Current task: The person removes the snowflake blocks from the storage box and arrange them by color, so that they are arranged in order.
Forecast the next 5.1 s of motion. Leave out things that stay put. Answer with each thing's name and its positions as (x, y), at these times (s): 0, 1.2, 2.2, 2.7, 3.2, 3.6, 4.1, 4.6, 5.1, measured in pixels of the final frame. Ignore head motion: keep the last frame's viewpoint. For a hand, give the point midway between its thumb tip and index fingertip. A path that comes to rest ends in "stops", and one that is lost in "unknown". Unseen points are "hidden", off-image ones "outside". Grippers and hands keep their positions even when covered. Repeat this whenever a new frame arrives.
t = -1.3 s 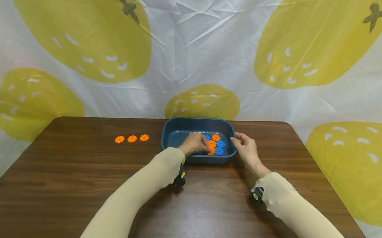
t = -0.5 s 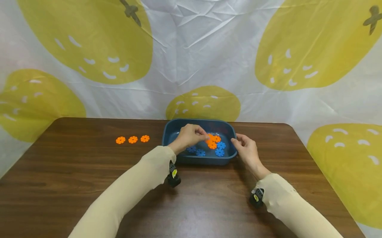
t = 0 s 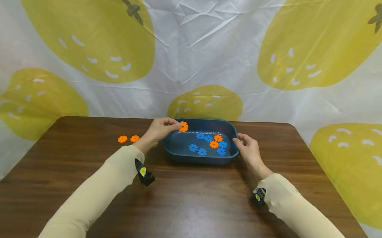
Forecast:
orange snowflake block: (183, 126) (115, 134) (112, 139) stops
left hand: (183, 126) (119, 134) (115, 139) (115, 140) (115, 140) (115, 137) (138, 124) (174, 123) (205, 131)

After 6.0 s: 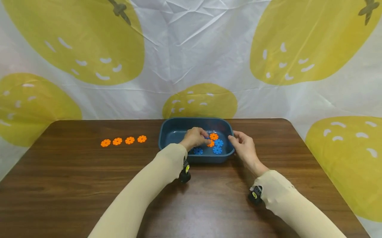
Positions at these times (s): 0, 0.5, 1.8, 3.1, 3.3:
orange snowflake block: (211, 143) (210, 143) (209, 143) (209, 138) (207, 134)

